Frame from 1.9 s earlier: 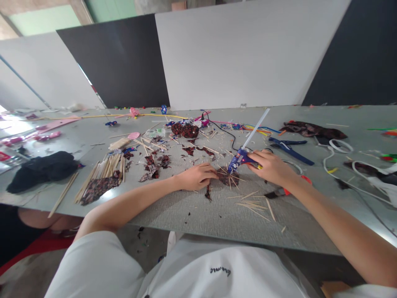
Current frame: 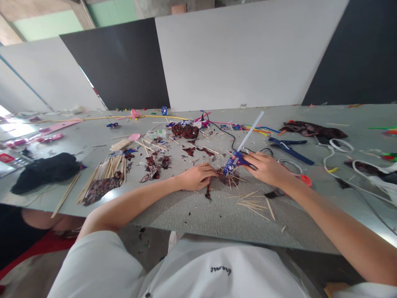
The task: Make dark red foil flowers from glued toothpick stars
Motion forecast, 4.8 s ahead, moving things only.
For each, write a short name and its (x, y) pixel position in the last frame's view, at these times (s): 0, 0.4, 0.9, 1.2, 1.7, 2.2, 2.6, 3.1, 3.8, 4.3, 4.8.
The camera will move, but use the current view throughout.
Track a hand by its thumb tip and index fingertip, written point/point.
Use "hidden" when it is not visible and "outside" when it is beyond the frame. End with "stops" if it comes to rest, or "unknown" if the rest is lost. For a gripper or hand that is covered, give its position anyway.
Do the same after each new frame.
blue hot glue gun: (236, 161) (235, 161) (234, 161) (234, 161) (235, 161) (241, 155) (249, 148) (273, 130) (255, 150) (261, 151) (261, 151)
left hand: (210, 178)/(221, 178) (209, 177)/(220, 178) (208, 177)/(220, 178) (208, 177)/(219, 179) (208, 177)/(219, 179) (208, 177)/(219, 178) (209, 177)/(218, 179) (209, 176)/(219, 177) (208, 175)/(219, 175) (208, 175)/(219, 174) (208, 172)/(216, 170)
right hand: (245, 165)/(238, 159) (244, 166)/(237, 159) (242, 166)/(234, 159) (242, 166)/(234, 160) (242, 166)/(237, 158) (244, 162)/(244, 155) (247, 158)/(251, 150) (269, 140)/(271, 137) (255, 151)/(260, 148) (233, 201)/(238, 200) (233, 182)/(234, 186)

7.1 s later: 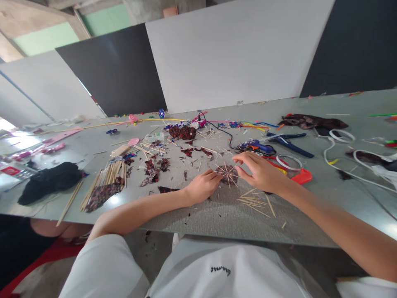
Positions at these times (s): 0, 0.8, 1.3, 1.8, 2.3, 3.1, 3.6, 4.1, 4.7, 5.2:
right hand: (238, 169)/(232, 162) (238, 168)/(232, 164) (238, 169)/(232, 165) (234, 177)/(228, 178) (231, 182)/(221, 178) stops

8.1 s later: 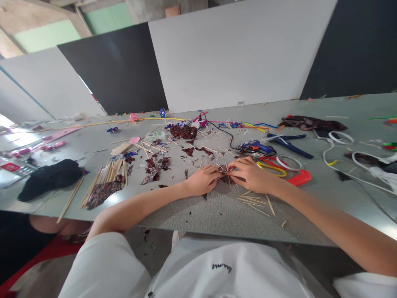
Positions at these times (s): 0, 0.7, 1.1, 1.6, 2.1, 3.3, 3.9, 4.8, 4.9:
left hand: (217, 179)/(224, 178) (216, 178)/(225, 175) (214, 175)/(223, 165) (217, 178)/(223, 177) (216, 178)/(222, 177) (218, 176)/(218, 177) stops

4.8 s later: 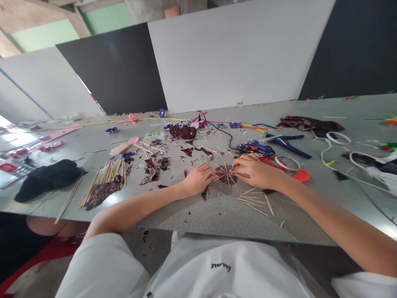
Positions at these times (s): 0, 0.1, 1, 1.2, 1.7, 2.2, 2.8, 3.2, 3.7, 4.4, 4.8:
left hand: (218, 177)/(213, 179) (218, 176)/(214, 178) (217, 176)/(219, 178) (217, 177)/(223, 175) (218, 178)/(218, 181) (217, 178)/(219, 180) (218, 178)/(220, 178) (219, 178)/(221, 175) (219, 177)/(219, 180) (218, 175)/(218, 178) (211, 171)/(215, 175)
right hand: (236, 175)/(232, 177) (235, 177)/(231, 178) (236, 176)/(232, 177) (236, 174)/(233, 177) (236, 174)/(233, 176) (235, 175)/(233, 176) (235, 175)/(233, 176) (235, 175)/(232, 176) (234, 175)/(232, 177) (230, 182)/(219, 177) (230, 182)/(219, 176)

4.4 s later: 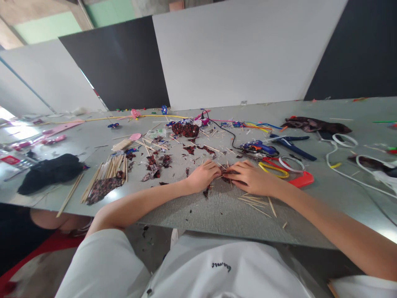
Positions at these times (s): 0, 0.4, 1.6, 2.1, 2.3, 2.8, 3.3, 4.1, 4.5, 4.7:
left hand: (220, 175)/(220, 177) (213, 170)/(217, 174) (221, 176)/(221, 177) (219, 177)/(219, 176) (218, 177)/(219, 175) (215, 168)/(216, 171) (210, 162)/(210, 165) (212, 164)/(209, 170) stops
right hand: (233, 181)/(222, 177) (233, 182)/(221, 176) (233, 182)/(222, 177) (232, 182)/(222, 176) (232, 182)/(222, 177) (232, 183)/(223, 176) (232, 182)/(223, 176) (239, 176)/(241, 175) (241, 176)/(244, 179) (241, 176)/(245, 179)

